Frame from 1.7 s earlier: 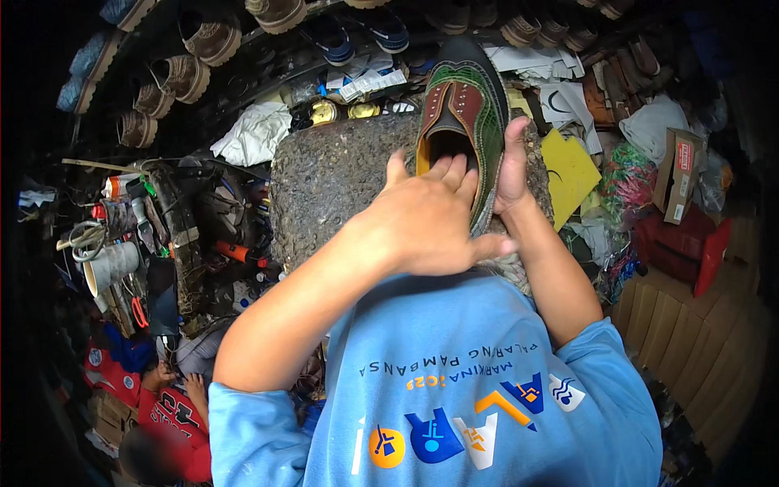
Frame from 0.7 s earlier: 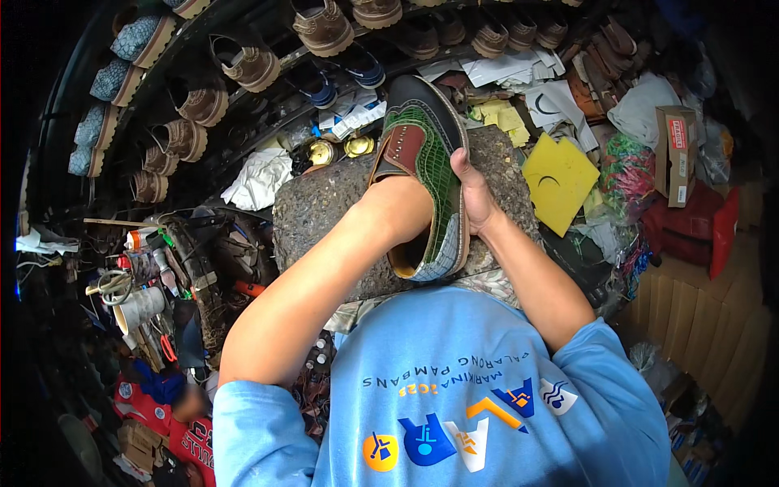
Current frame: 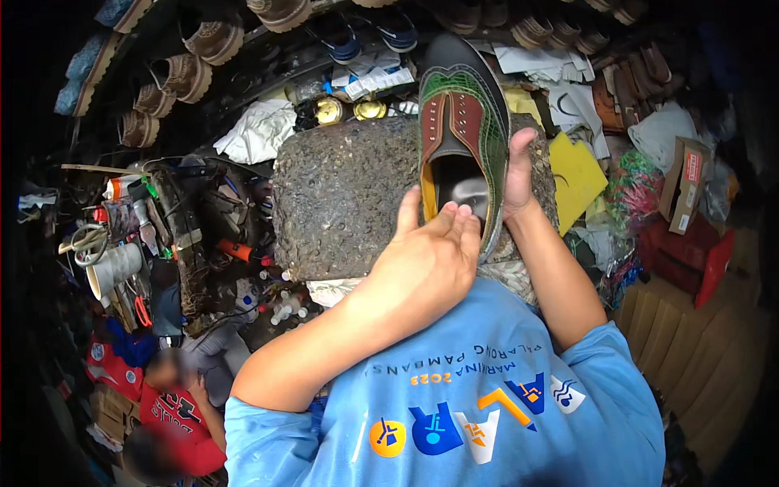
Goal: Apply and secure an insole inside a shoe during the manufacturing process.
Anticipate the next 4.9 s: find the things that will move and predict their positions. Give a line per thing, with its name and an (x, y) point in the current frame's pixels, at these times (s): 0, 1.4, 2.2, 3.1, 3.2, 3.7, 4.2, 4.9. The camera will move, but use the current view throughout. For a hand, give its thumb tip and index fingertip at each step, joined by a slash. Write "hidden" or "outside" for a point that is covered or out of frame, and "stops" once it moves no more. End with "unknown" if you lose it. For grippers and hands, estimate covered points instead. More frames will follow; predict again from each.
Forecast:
green, brown and black leather shoe: (463, 144) (440, 156) stops
black insole: (460, 185) (458, 199) (456, 193) (455, 198) (449, 198) (448, 208) (444, 205) (443, 202)
left hand: (457, 258)/(469, 210) (478, 283)/(503, 246) (458, 289)/(454, 275) (470, 278)/(484, 249) (468, 271)/(480, 240) (449, 297)/(449, 280) (455, 288)/(465, 282) (468, 281)/(482, 271)
right hand: (541, 126)/(447, 111) (506, 237)/(486, 213) (475, 238)/(461, 215) (485, 243)/(471, 222) (485, 245)/(472, 222) (486, 251)/(477, 233) (474, 235)/(480, 231) (473, 231)/(483, 228)

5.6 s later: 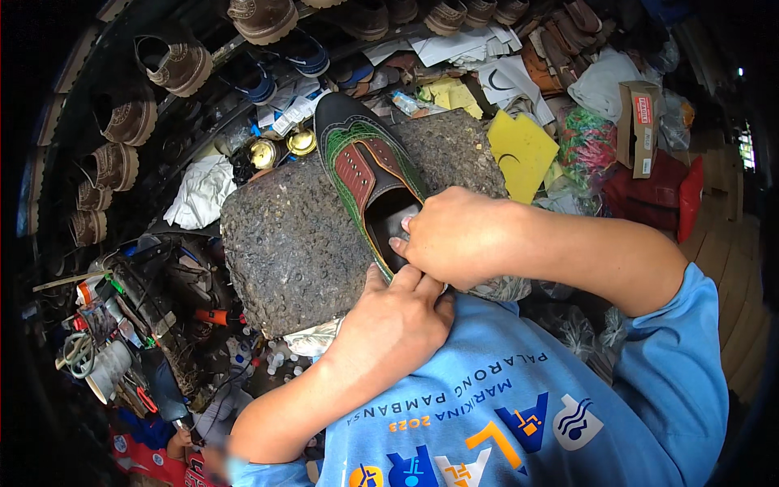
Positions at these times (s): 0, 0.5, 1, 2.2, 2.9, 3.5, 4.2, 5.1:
green, brown and black leather shoe: (371, 180) (372, 182) (371, 181) (369, 177) (368, 166) (367, 171) (372, 164) (368, 179)
left hand: (431, 319)/(436, 299) (434, 312)/(438, 301) (431, 316)/(443, 295) (370, 308)/(393, 283) (389, 235)/(391, 215) (386, 248)/(405, 209) (380, 246)/(407, 195) (381, 277)/(390, 238)
right hand: (446, 261)/(405, 240) (421, 264)/(427, 254) (418, 265)/(423, 251) (440, 278)/(427, 265) (451, 275)/(445, 262) (450, 280)/(444, 265) (456, 272)/(452, 259) (455, 275)/(445, 252)

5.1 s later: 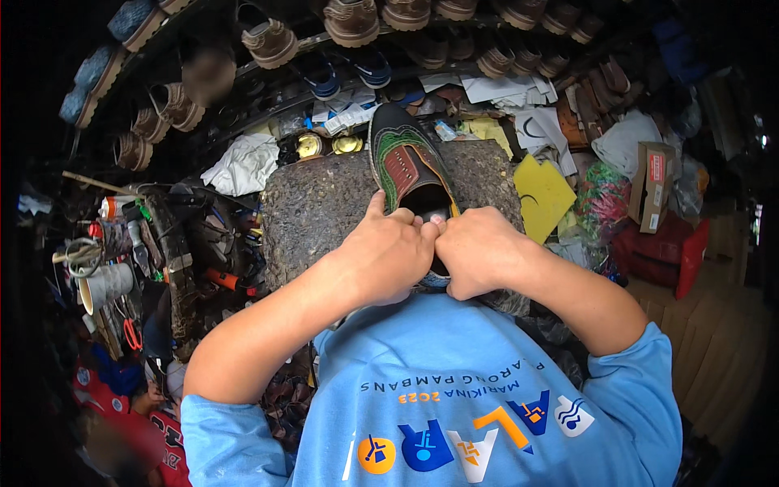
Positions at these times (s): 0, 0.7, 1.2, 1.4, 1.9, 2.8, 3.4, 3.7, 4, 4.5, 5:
green, brown and black leather shoe: (410, 177) (412, 179) (411, 179) (412, 180) (416, 176) (410, 178) (413, 172) (417, 173) (410, 174) (418, 183) (454, 156)
black insole: (428, 209) (427, 211) (422, 214) (421, 216) (416, 219) (414, 222) (408, 213) (410, 216) (412, 221) (432, 231) (446, 202)
left hand: (402, 263)/(417, 230) (402, 275)/(427, 228) (413, 288)/(431, 205) (408, 287)/(434, 195) (407, 295)/(473, 268) (415, 303)/(410, 299) (431, 322)/(456, 318) (422, 300)/(450, 292) (427, 306)/(444, 299) (438, 313)/(447, 301) (469, 285)/(457, 210)
right hand: (467, 274)/(461, 255) (462, 271)/(458, 260) (466, 268)/(452, 259) (462, 263)/(448, 256) (461, 254)/(457, 252) (457, 257)/(454, 250) (440, 259)/(437, 251) (455, 266)/(447, 258) (442, 266)/(437, 258) (538, 193)/(543, 170) (527, 162)/(438, 137)

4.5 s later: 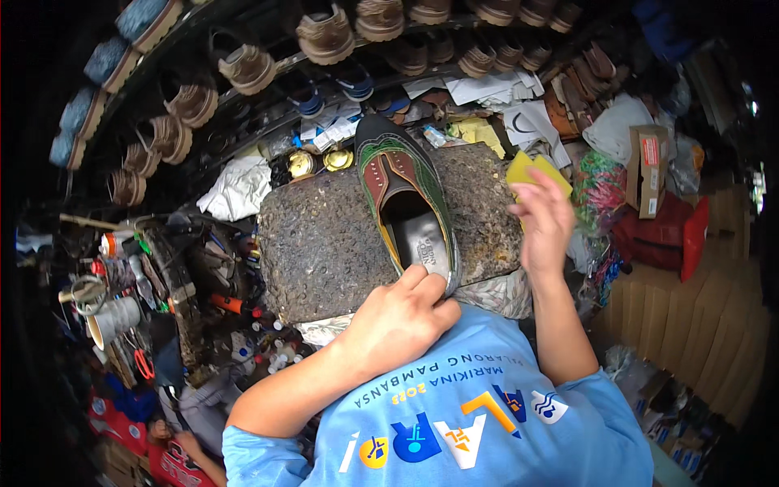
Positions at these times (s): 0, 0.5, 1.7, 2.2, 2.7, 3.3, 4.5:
green, brown and black leather shoe: (404, 197) (438, 165) (424, 166) (425, 181) (427, 180) (435, 179) (430, 186)
black insole: (422, 243) (433, 213) hidden (424, 228) (426, 228) (433, 227) (431, 232)
left hand: (437, 325)/(445, 312) (465, 293)/(445, 220) (460, 263)/(408, 220) (409, 282)/(419, 244) (439, 309)/(425, 245) (441, 309)/(429, 252) (390, 310)/(428, 250)
right hand: (527, 193)/(530, 169) (512, 164)/(421, 147) (485, 158)/(399, 149) (482, 167)/(412, 158) (488, 167)/(408, 159) (504, 172)/(422, 150) (495, 165)/(416, 152)

